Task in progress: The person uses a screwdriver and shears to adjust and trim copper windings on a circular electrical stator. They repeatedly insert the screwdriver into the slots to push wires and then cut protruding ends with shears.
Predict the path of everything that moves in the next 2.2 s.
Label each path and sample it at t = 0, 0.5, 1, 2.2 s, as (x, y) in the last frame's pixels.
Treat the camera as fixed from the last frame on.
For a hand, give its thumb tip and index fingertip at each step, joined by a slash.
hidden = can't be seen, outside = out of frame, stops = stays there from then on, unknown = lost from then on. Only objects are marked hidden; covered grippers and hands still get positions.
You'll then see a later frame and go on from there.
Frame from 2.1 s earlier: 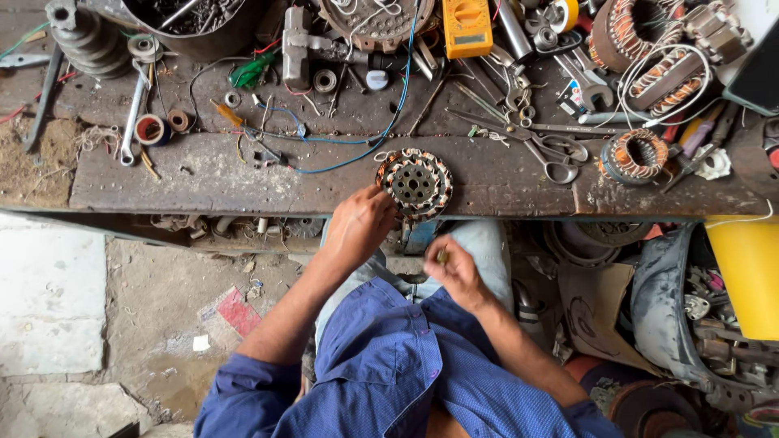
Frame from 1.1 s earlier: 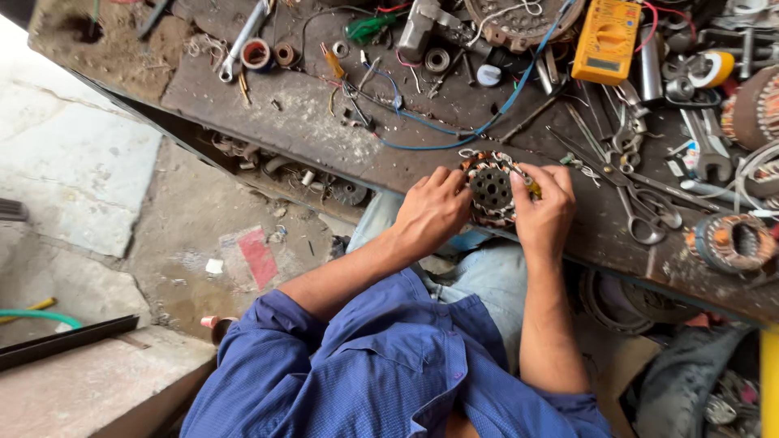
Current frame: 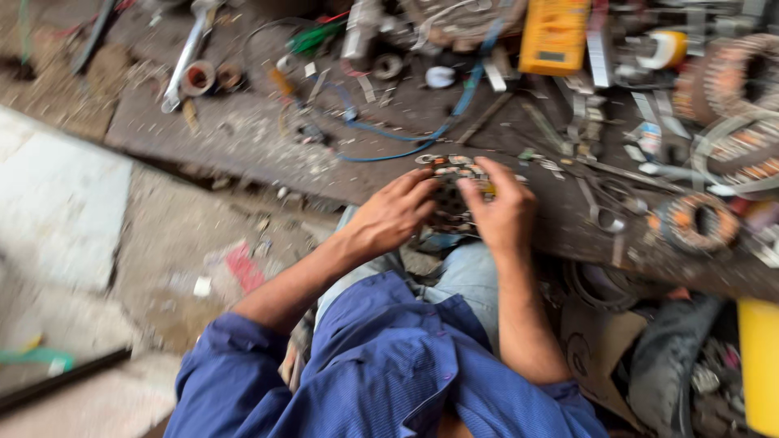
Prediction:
yellow-handled screwdriver: (488, 190) (497, 182) (504, 191) (540, 184)
left hand: (421, 221)/(430, 203) (427, 206)/(438, 186) (412, 224)/(399, 225) (420, 213)/(418, 204)
right hand: (467, 184)/(483, 164) (467, 179)/(488, 159) (483, 175)/(499, 163) (529, 181)/(548, 176)

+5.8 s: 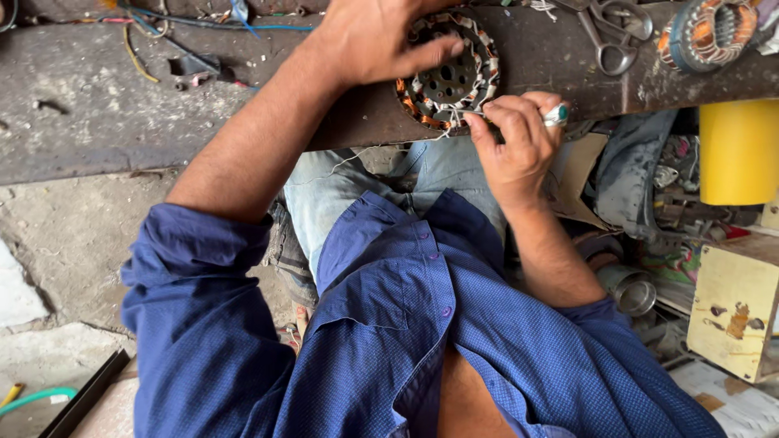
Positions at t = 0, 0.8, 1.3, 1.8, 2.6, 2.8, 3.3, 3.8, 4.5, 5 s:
circular stator with copper windings and perforated hub: (447, 71) (446, 70) (449, 77) (449, 82) (449, 92) (449, 92) (447, 87) (433, 87) (428, 81) (435, 69)
yellow-handled screwdriver: (482, 116) (494, 123) (482, 144) (474, 202) (525, 110) (545, 74) (545, 91) (524, 99) (522, 96) (571, 87)
left hand: (452, 53)/(452, 10) (449, 54)/(468, 14) (456, 60)/(464, 21) unknown
right hand: (467, 114)/(488, 110) (471, 111)/(493, 112) (462, 144)/(479, 139) (459, 204)/(466, 187) (533, 122)/(521, 130) (529, 50)/(510, 44) (511, 68)/(494, 45) (490, 74)/(487, 54) (490, 75)/(486, 68) (571, 61)/(533, 60)

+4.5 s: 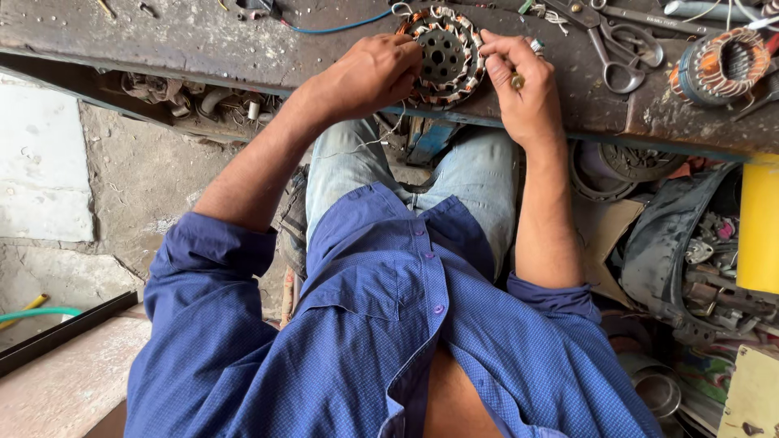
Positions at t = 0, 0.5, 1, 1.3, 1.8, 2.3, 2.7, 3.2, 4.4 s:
yellow-handled screwdriver: (517, 82) (565, 82) (436, 98) (437, 98) (443, 99) (445, 95) (442, 98) (445, 107) (475, 119)
left hand: (411, 74)/(405, 69) (413, 137)/(407, 119) (401, 130)/(386, 122) (398, 129)/(385, 114) (368, 110)/(368, 128) (383, 106)/(388, 127) (388, 106)/(389, 127) (400, 116)/(392, 130) (422, 112)/(414, 33)
right hand: (489, 54)/(488, 50) (565, 52)/(535, 53) (417, 86)/(416, 75) (412, 89)/(416, 82) (421, 79)/(428, 79) (420, 79)/(416, 68) (418, 83)/(419, 77) (420, 82)/(426, 83) (470, 122)/(474, 102)

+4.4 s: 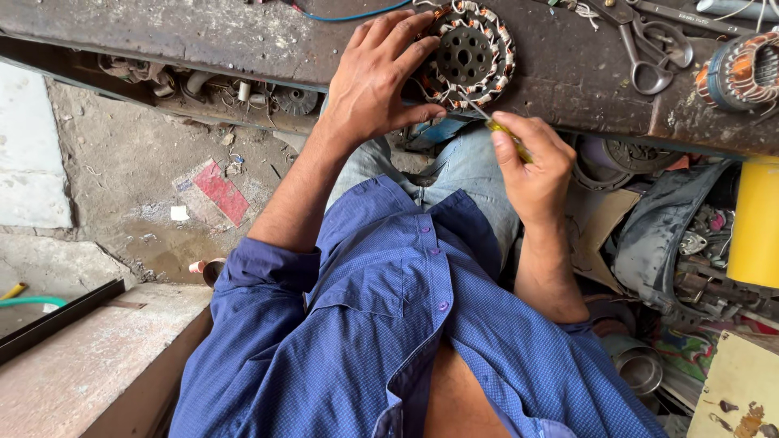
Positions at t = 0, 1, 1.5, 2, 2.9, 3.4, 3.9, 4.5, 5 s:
circular stator with copper windings and perforated hub: (464, 56) (470, 55) (471, 60) (480, 56) (463, 54) stops
yellow-handled screwdriver: (498, 128) (472, 114) (476, 116) (485, 123) (482, 156) (497, 120) (523, 79) (532, 53) (532, 53)
large metal shears: (621, 13) (621, 13) (621, 13) (621, 13) (621, 13) (621, 13) (621, 13) (621, 13) (631, 84)
left hand: (440, 116)/(436, 34) (461, 126)/(478, 13) (461, 119)/(481, 22) (473, 124)/(489, 21) (445, 108)/(441, 92) (438, 106)/(440, 90) (439, 99)/(436, 92) (406, 72)/(410, 66) (427, 79)/(421, 70)
right hand: (493, 130)/(499, 110) (476, 119)/(475, 89) (480, 116)/(481, 96) (481, 129)/(487, 107) (481, 165)/(481, 146) (490, 128)/(498, 107) (515, 84)/(521, 57) (630, 72)/(656, 33) (632, 131)/(651, 110)

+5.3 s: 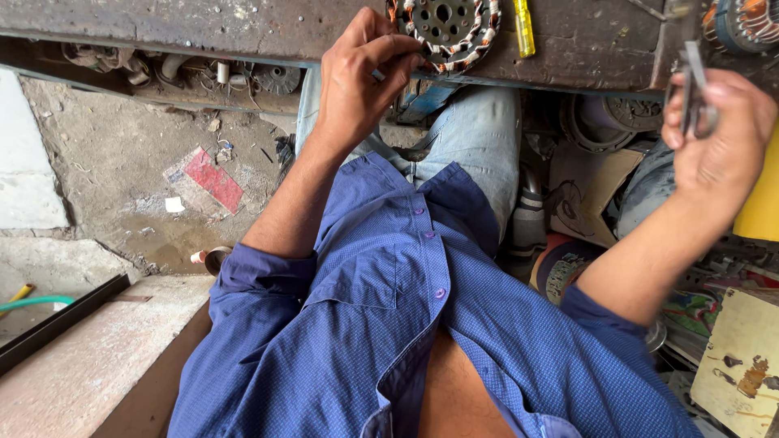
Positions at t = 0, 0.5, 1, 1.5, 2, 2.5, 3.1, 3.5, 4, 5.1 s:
large metal shears: (688, 43) (662, 103) (505, 143) (490, 127) (476, 130) (468, 129) (452, 128) (448, 129) (435, 137) (436, 139)
left hand: (417, 58)/(415, 44) (415, 55)/(413, 44) (413, 64)/(410, 54) (408, 65)/(402, 60) (409, 68)/(403, 61) (411, 67)/(408, 59) (412, 67)/(409, 63) (407, 63)/(408, 65) (400, 54)/(401, 61) (399, 56)/(399, 59)
right hand: (711, 88)/(687, 86) (612, 148)/(608, 139) (522, 184)/(516, 187) (548, 201)/(551, 177) (556, 201)/(562, 175) (557, 195)/(563, 175) (556, 179)/(548, 175) (537, 176)/(527, 179) (531, 178)/(483, 189) (510, 178)/(459, 196)

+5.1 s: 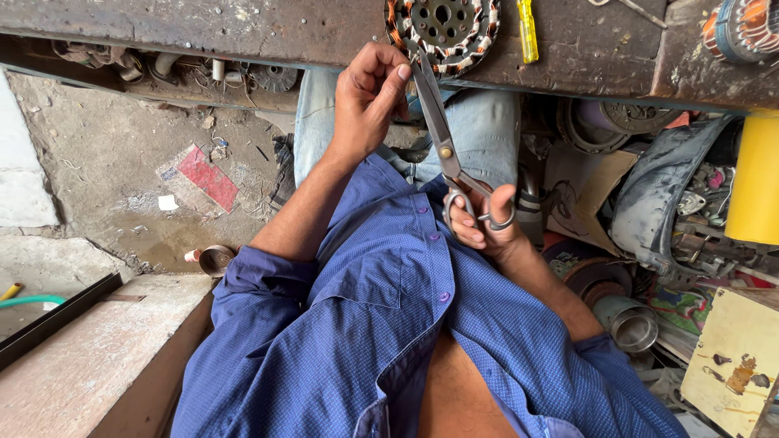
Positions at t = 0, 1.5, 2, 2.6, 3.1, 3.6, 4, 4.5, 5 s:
large metal shears: (447, 152) (471, 136) (456, 151) (516, 128) (514, 123) (516, 116) (520, 131) (470, 147) (475, 145)
left hand: (404, 67)/(404, 70) (405, 95)/(399, 86) (400, 66)/(394, 57) (401, 67)/(395, 61) (402, 74)/(402, 56) (402, 79)/(402, 55) (410, 71)/(403, 66) (408, 78)/(398, 74) (412, 77)/(402, 67)
right hand: (513, 188)/(461, 204) (514, 201)/(464, 185) (495, 211)/(478, 197) (529, 202)/(558, 157) (517, 205)/(563, 152) (523, 201)/(571, 145) (516, 195)/(543, 162) (473, 212)/(495, 187) (469, 207)/(492, 185)

